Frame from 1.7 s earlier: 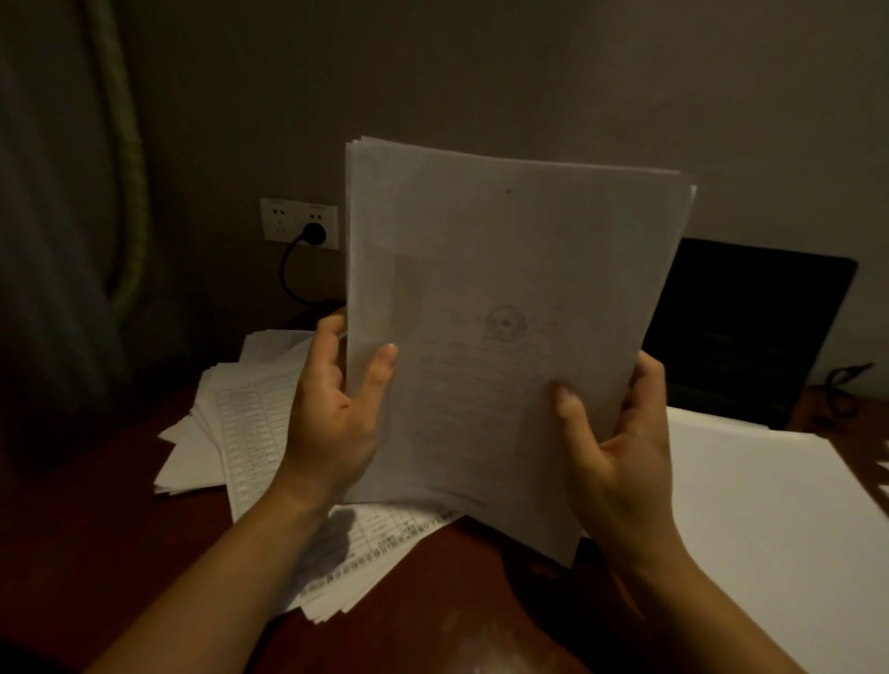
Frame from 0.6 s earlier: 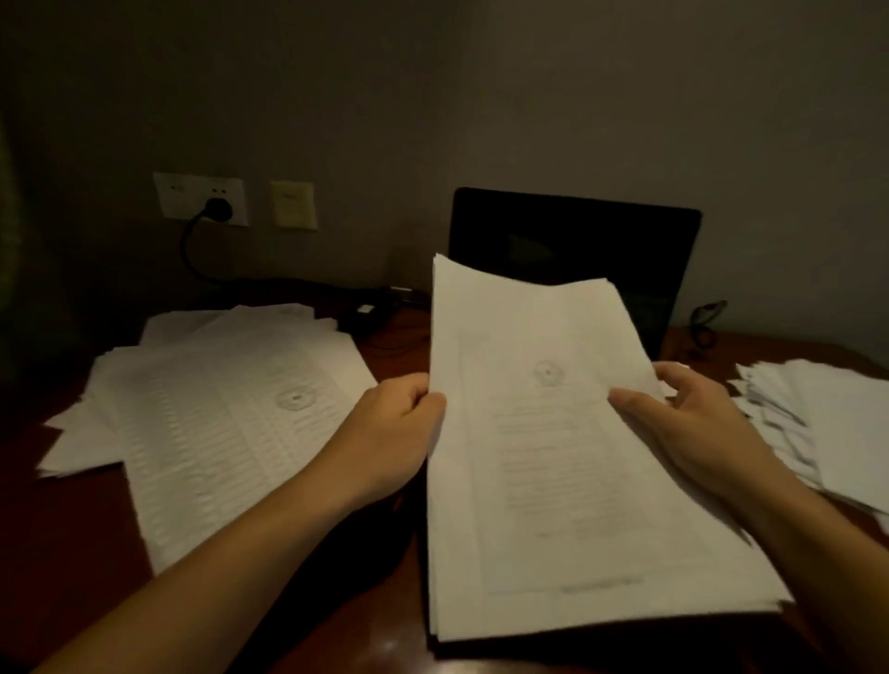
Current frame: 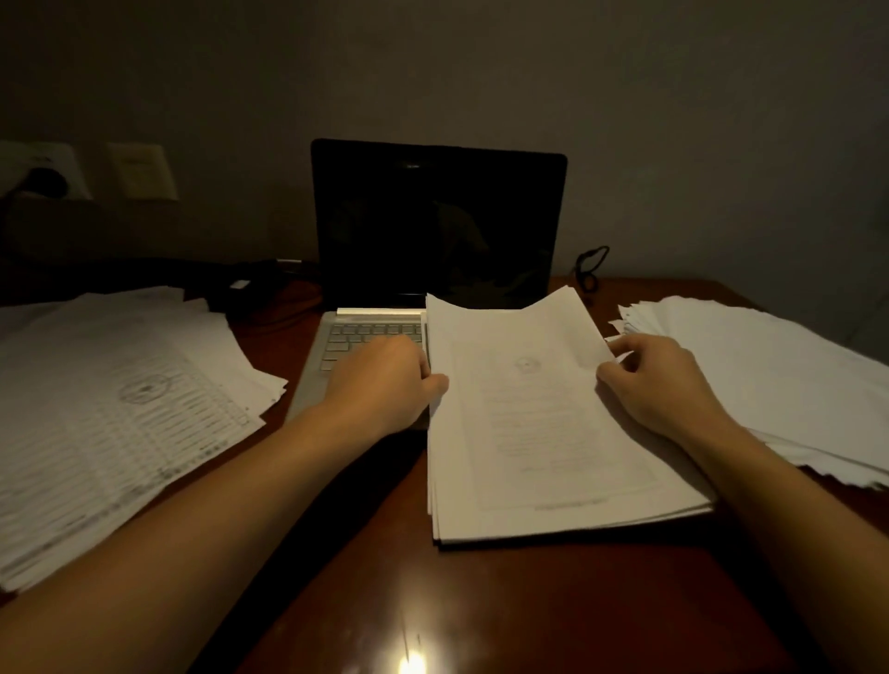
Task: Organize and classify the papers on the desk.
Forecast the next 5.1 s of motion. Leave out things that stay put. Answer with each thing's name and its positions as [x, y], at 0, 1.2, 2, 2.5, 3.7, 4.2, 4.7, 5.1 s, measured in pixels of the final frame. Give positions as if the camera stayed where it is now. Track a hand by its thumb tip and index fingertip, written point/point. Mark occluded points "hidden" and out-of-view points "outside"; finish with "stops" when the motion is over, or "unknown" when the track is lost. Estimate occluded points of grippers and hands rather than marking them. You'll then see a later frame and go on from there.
paper stack with faint round stamp: [542, 406] [545, 358] stops
paper stack with printed table and star stamp: [97, 431] [126, 431] [153, 416] [107, 397] [107, 415] [96, 401] [95, 388] [101, 377]
left hand: [444, 371]/[419, 398] [183, 368]/[140, 340] [176, 355]/[122, 366] [183, 385]/[206, 349] [183, 381]/[186, 344] [189, 402]/[202, 351] [212, 409]/[233, 378] [171, 387]/[197, 390]
right hand: [598, 361]/[597, 352] [324, 371]/[328, 370] [219, 402]/[218, 395] [196, 406]/[196, 403] [179, 323]/[171, 301] [212, 359]/[199, 349] [244, 402]/[224, 375] [202, 476]/[199, 401]

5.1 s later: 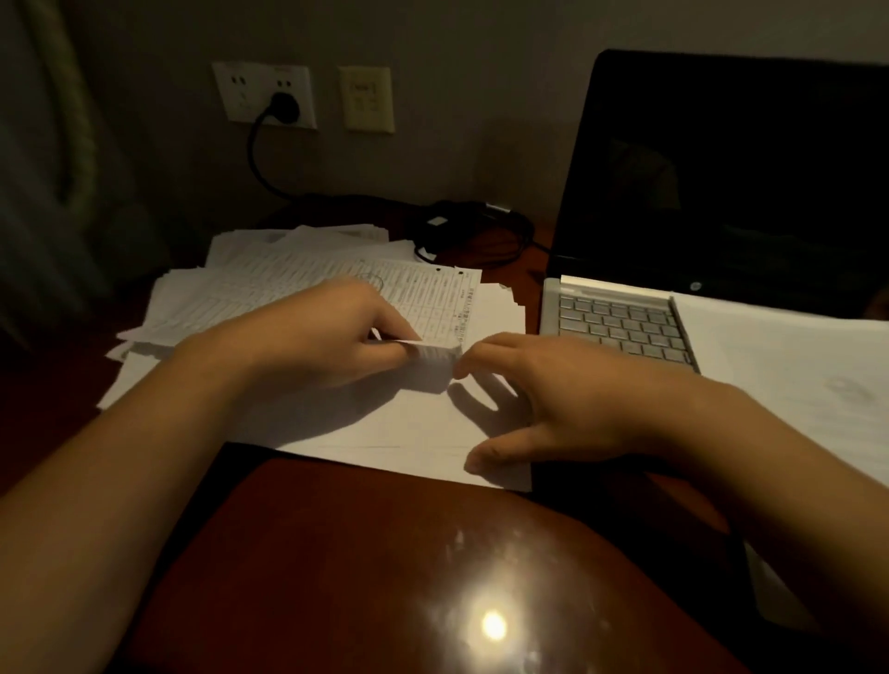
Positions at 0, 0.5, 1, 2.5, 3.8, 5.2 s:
paper stack with printed table and star stamp: [326, 313] [300, 319] [318, 339] [316, 316] [312, 320] [309, 330]
left hand: [417, 347]/[433, 352] [416, 348]/[428, 355] [457, 404]/[477, 360] [403, 358]/[422, 352] [421, 350]/[428, 343] [434, 356]/[431, 375]
right hand: [460, 465]/[445, 369] [443, 394]/[445, 335] [487, 362]/[465, 303] [476, 423]/[464, 386] [469, 415]/[482, 382] [486, 347]/[478, 348]

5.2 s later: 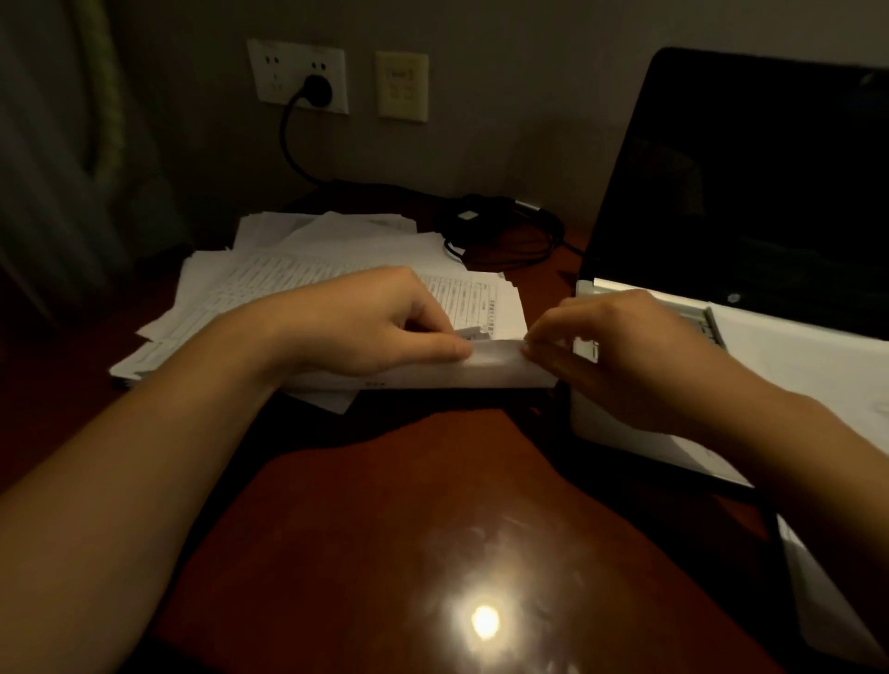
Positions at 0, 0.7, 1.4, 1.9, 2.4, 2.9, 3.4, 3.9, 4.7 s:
paper stack with printed table and star stamp: [347, 320] [433, 367] [504, 250] [523, 206] [520, 217] [648, 285] outside [863, 481] [823, 417]
paper stack with sideways printed form: hidden [335, 330] [335, 330] [335, 330] [335, 330] [335, 330] [335, 330] [335, 330] [369, 339]
left hand: [473, 353]/[468, 372] [500, 297]/[535, 239] [420, 225]/[436, 226] [407, 179]/[425, 150] [407, 183]/[426, 166] [530, 210]/[558, 197] [818, 400]/[787, 436] [779, 424]/[755, 442] [441, 355]/[426, 304]
right hand: [529, 348]/[515, 348] [501, 341]/[486, 307] [601, 266]/[603, 237] [624, 218]/[646, 174] [598, 241]/[602, 187] [798, 225]/[795, 190] outside outside [539, 357]/[545, 336]

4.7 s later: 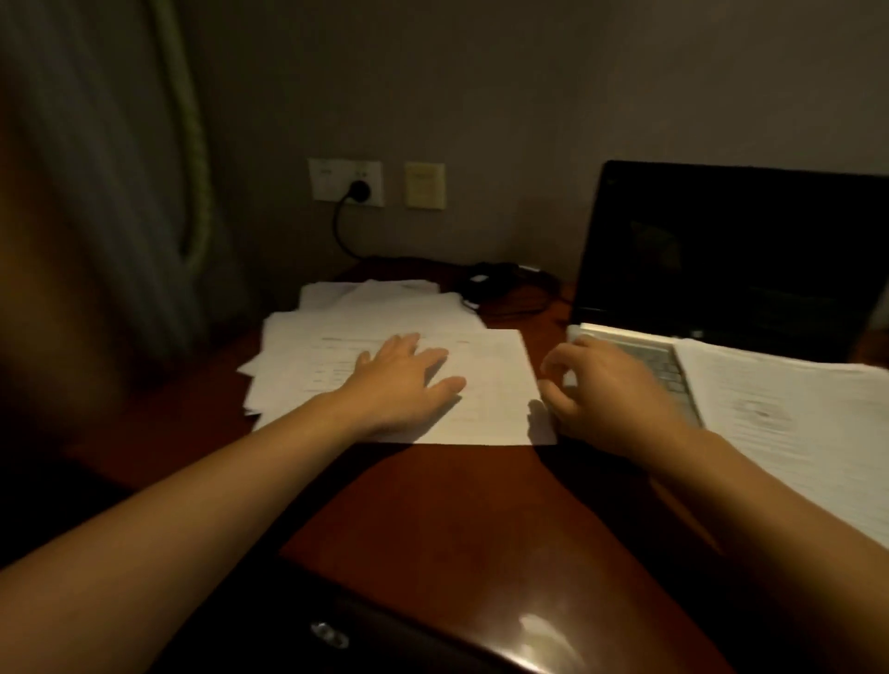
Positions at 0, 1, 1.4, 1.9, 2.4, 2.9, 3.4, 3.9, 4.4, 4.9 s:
paper stack with sideways printed form: [403, 382] [370, 341] [377, 353] [384, 349] [376, 347] [375, 350] [375, 347] [378, 348] [386, 350] [385, 351]
left hand: [463, 380]/[451, 344] [422, 349]/[426, 324] [442, 408]/[442, 356] [448, 403]/[458, 377] [433, 374]/[435, 363] [449, 420]/[461, 388] [427, 394]/[452, 374] [427, 381]/[436, 364] [439, 404]/[458, 373] [424, 367]/[437, 362]
right hand: [534, 377]/[540, 363] [445, 364]/[449, 324] [464, 399]/[451, 356] [475, 422]/[472, 412] [447, 424]/[475, 408] [449, 429]/[461, 416] [475, 416]/[481, 408] [473, 416]/[489, 434] [460, 424]/[470, 393] [475, 401]/[478, 409]

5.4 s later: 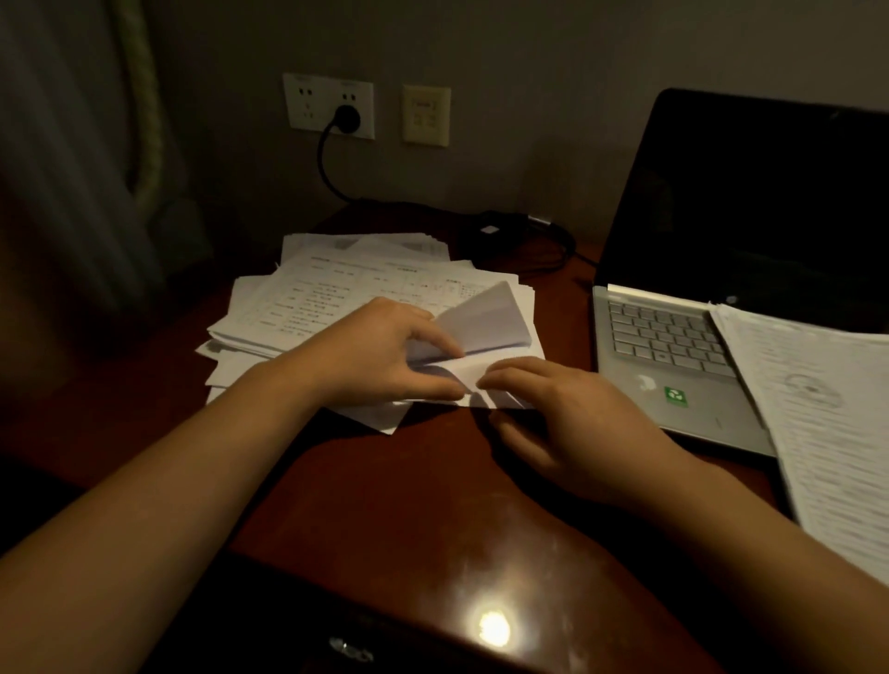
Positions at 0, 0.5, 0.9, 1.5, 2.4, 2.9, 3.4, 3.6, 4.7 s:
paper stack with sideways printed form: [375, 308] [410, 329] [484, 340] [503, 316] [556, 246] [562, 262] [722, 373] [794, 407] [834, 410]
left hand: [461, 383]/[470, 349] [531, 369]/[554, 256] [504, 315]/[523, 281] [455, 263]/[439, 243] [482, 239]/[482, 222] [485, 260]/[493, 248] [699, 295]/[717, 314] [780, 349]/[806, 365] [620, 332]/[596, 349]
right hand: [485, 411]/[469, 381] [532, 323]/[513, 304] [591, 326]/[588, 296] [646, 297]/[650, 250] [673, 257]/[699, 221] [695, 261]/[716, 234] outside outside [806, 364]/[798, 360]

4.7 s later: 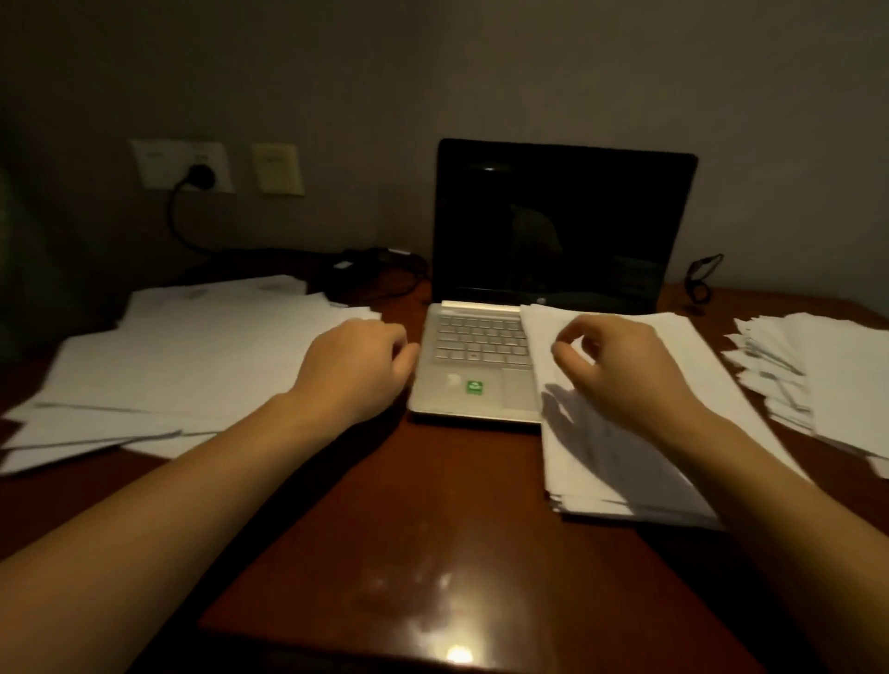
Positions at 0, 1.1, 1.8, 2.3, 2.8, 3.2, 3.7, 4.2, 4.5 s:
bunch of blank white sheets: [222, 361] [204, 357] [218, 350] [194, 347] [204, 344] [200, 343] [210, 337] [199, 344] [193, 343]
left hand: [419, 339]/[405, 357] [298, 427]/[335, 374] [274, 356]/[296, 352] [282, 337]/[316, 279] [298, 396]/[320, 368] [296, 404]/[317, 361] [269, 346]/[282, 341] [274, 353]/[309, 346] [291, 391]/[311, 359]
right hand: [552, 343]/[554, 342] [340, 375]/[331, 362] [340, 387]/[331, 379] [322, 391]/[331, 390] [350, 346]/[364, 355] [315, 395]/[321, 379] [339, 350]/[344, 346] [312, 404]/[303, 367] [298, 416]/[290, 376]

